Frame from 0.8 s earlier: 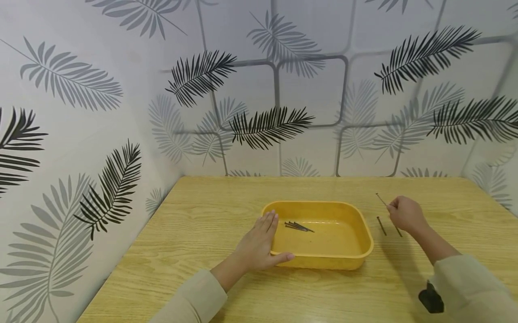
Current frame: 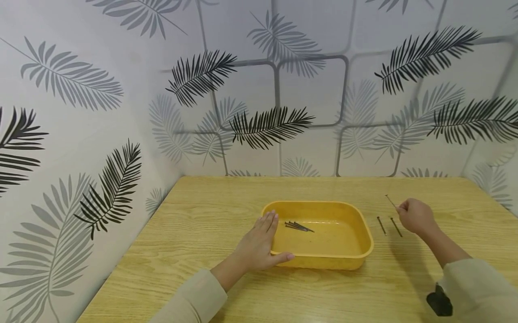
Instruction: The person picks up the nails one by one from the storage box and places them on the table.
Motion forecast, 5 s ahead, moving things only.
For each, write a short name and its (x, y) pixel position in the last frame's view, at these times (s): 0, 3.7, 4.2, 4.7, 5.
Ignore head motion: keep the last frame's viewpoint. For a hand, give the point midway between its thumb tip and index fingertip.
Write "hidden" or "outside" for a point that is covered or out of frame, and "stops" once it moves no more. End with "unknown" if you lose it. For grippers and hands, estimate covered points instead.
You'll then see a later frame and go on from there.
dark metal nail: (393, 204) hidden hidden (429, 227) (429, 227)

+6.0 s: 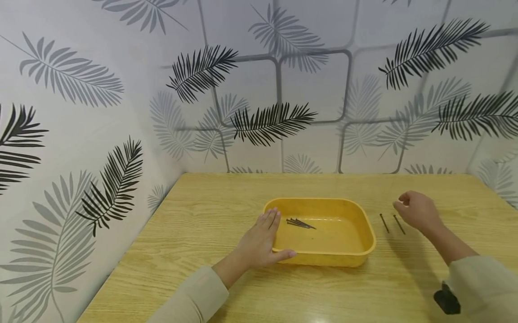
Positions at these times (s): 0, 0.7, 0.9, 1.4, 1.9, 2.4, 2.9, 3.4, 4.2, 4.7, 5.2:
right hand: (387, 199) (368, 196) (364, 194) (350, 194) (332, 200) (320, 209) (312, 213) unknown

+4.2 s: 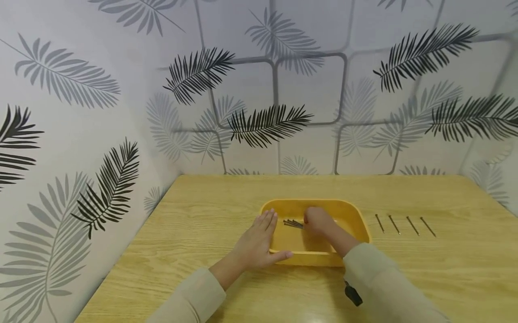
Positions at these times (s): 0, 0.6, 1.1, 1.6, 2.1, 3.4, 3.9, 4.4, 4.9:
dark metal nail: (301, 223) (301, 224) (302, 223) (302, 220) (302, 217) (320, 203) (327, 200) (337, 197) (343, 196)

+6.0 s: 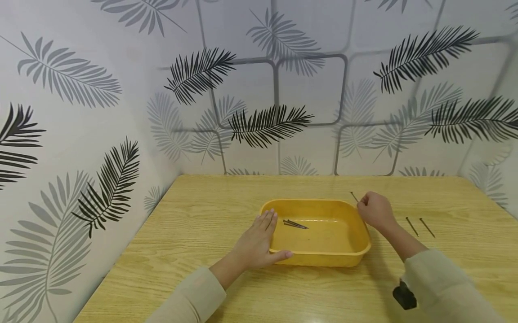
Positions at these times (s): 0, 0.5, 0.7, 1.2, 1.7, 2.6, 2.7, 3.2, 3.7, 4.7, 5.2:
dark metal nail: (356, 199) (362, 202) (363, 202) (367, 207) (369, 212) (369, 219) (368, 219) (367, 221) (368, 223) (368, 223) (372, 226)
right hand: (355, 202) (360, 206) (361, 206) (365, 211) (368, 216) (368, 221) (367, 222) (364, 222) (364, 222) (366, 223) (369, 220)

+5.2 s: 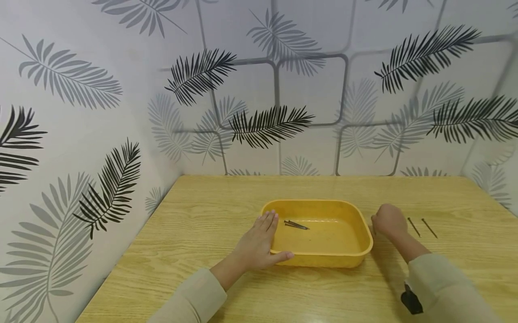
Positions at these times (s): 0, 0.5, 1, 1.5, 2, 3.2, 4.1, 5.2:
right hand: (371, 221) (367, 209) (359, 201) (348, 200) (340, 200) (313, 209) (299, 218) (305, 222)

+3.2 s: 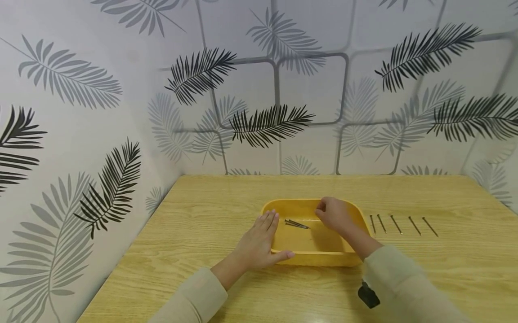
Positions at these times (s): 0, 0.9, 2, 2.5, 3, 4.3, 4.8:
dark metal nail: hidden (296, 222) (297, 223) (298, 223) (298, 223) (306, 214) (314, 205)
right hand: (314, 208) (300, 217) (305, 222) (305, 221) (306, 221) (312, 214) (315, 206)

